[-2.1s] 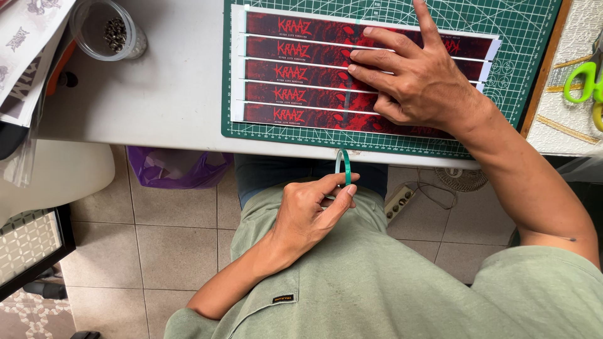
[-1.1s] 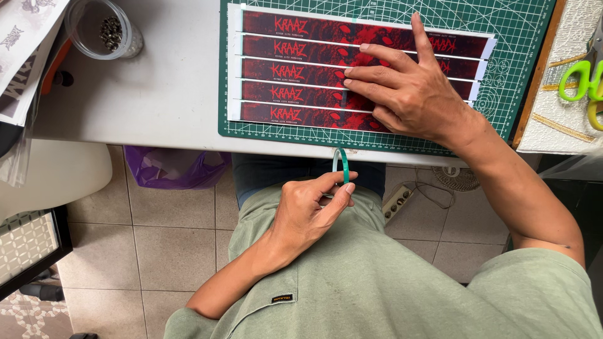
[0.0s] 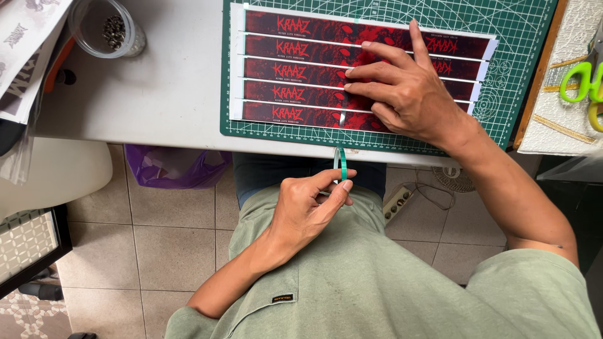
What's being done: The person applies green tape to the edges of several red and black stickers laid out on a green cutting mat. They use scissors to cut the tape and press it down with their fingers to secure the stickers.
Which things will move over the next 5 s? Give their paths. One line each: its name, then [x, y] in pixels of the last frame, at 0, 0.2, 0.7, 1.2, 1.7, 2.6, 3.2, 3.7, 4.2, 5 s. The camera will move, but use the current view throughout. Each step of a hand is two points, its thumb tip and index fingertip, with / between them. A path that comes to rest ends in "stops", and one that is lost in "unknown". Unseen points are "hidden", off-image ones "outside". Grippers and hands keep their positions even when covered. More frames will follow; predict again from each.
green tape roll: [340, 168] [341, 169] [343, 169] [343, 168] [344, 167] [344, 167] [343, 166] [344, 164] [342, 172] [341, 180]
right hand: [372, 100]/[352, 91] [371, 102]/[352, 90] [369, 125]/[348, 110] [366, 129]/[349, 113] [357, 121]/[347, 112] [365, 144]/[344, 127] [362, 146]/[344, 131] [358, 149]/[343, 133] [352, 146]/[343, 131] [353, 148]/[345, 132]

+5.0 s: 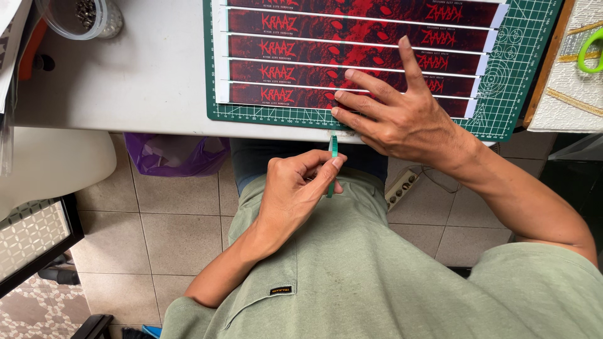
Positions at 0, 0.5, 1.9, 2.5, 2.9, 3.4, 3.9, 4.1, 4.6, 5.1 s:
scissors with bright green handles: [593, 47] [593, 47] [593, 47] [593, 47] outside [466, 112] [380, 126] [377, 126] [373, 125] [372, 124]
right hand: [347, 130]/[338, 113] [354, 131]/[336, 114] [354, 140]/[338, 120] outside outside [465, 127]/[473, 98] [388, 143]/[385, 110] [385, 142]/[380, 111] [382, 140]/[376, 113] [379, 137]/[376, 111]

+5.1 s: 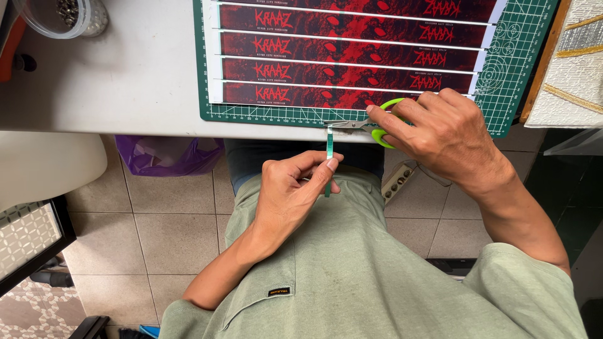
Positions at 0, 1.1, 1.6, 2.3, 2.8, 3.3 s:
green tape roll: [329, 167] [361, 201] [411, 213] [425, 197] [419, 204] [433, 212]
scissors with bright green handles: [370, 124] [440, 120] hidden hidden outside outside
left hand: [334, 161]/[341, 156] [359, 225]/[366, 208] [409, 247]/[416, 229] [428, 231]/[436, 218] [425, 238]/[427, 225] [437, 237]/[428, 231]
right hand: [377, 136]/[374, 110] [451, 136]/[465, 108] unknown

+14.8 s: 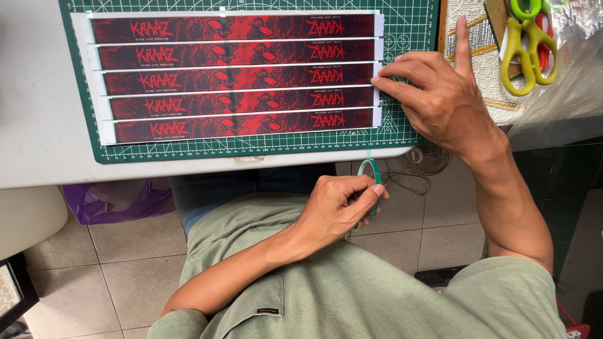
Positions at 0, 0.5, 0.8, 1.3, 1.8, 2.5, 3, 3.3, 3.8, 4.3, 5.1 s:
right hand: [392, 91]/[380, 90] [394, 91]/[380, 90] [391, 92]/[377, 92] [393, 90]/[378, 89] [389, 114]/[374, 111] [383, 118]/[376, 114] [388, 114]/[376, 110] [392, 117]/[375, 112] [401, 124]/[384, 115] [389, 142]/[377, 129] [387, 143]/[378, 130]

